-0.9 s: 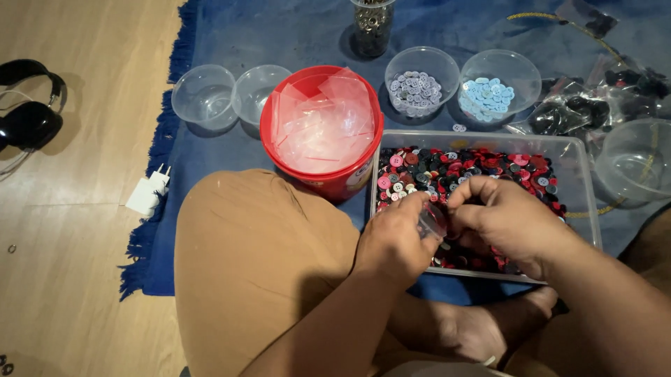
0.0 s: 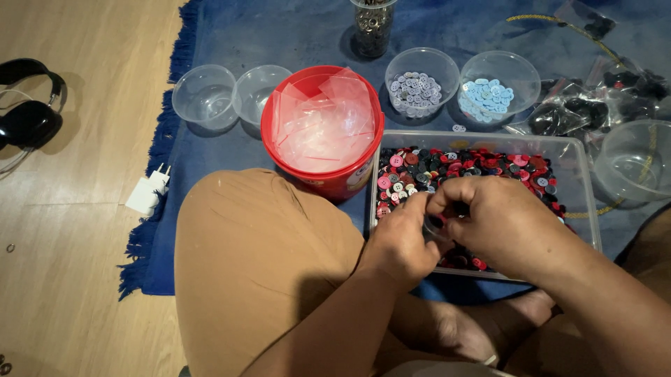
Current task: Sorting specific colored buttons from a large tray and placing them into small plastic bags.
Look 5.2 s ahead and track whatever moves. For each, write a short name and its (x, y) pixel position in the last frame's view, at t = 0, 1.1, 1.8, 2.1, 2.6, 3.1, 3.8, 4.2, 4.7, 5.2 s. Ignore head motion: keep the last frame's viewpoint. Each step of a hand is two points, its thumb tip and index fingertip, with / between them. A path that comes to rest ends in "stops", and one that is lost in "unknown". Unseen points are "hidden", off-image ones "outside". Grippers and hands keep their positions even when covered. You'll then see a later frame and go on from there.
small clear plastic zip bag: (435, 227) (420, 210) (415, 189) (395, 188) (394, 192) (398, 202) (402, 208) (405, 213) (391, 200) (389, 199)
left hand: (442, 244)/(433, 210) (429, 230)/(410, 165) (418, 206)/(409, 178) (405, 197)/(391, 174) (412, 201)/(388, 168) (408, 215)/(386, 185) (406, 222)/(394, 191) (406, 227)/(397, 195) (401, 211)/(383, 187) (391, 211)/(376, 186)
right hand: (455, 234)/(437, 222) (442, 222)/(440, 218) (444, 191)/(441, 160) (406, 193)/(394, 185) (401, 223)/(380, 193) (489, 233)/(472, 214) (447, 183)/(434, 173) (481, 214)/(483, 205) (413, 199)/(411, 195) (428, 183)/(424, 185)

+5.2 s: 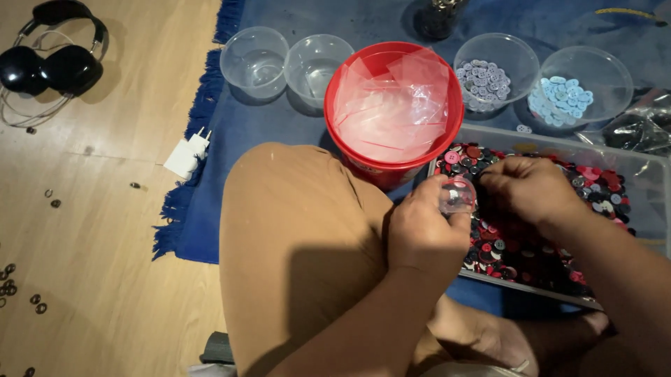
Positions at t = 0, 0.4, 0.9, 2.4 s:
small clear plastic zip bag: (457, 197) (460, 200) (467, 208) (473, 224)
left hand: (460, 211)/(444, 180) (463, 214)/(459, 189) (469, 221)/(459, 195) (475, 243)/(468, 220)
right hand: (490, 183)/(484, 184) (453, 179)/(450, 170) (476, 194)/(479, 191) (499, 231)/(476, 218)

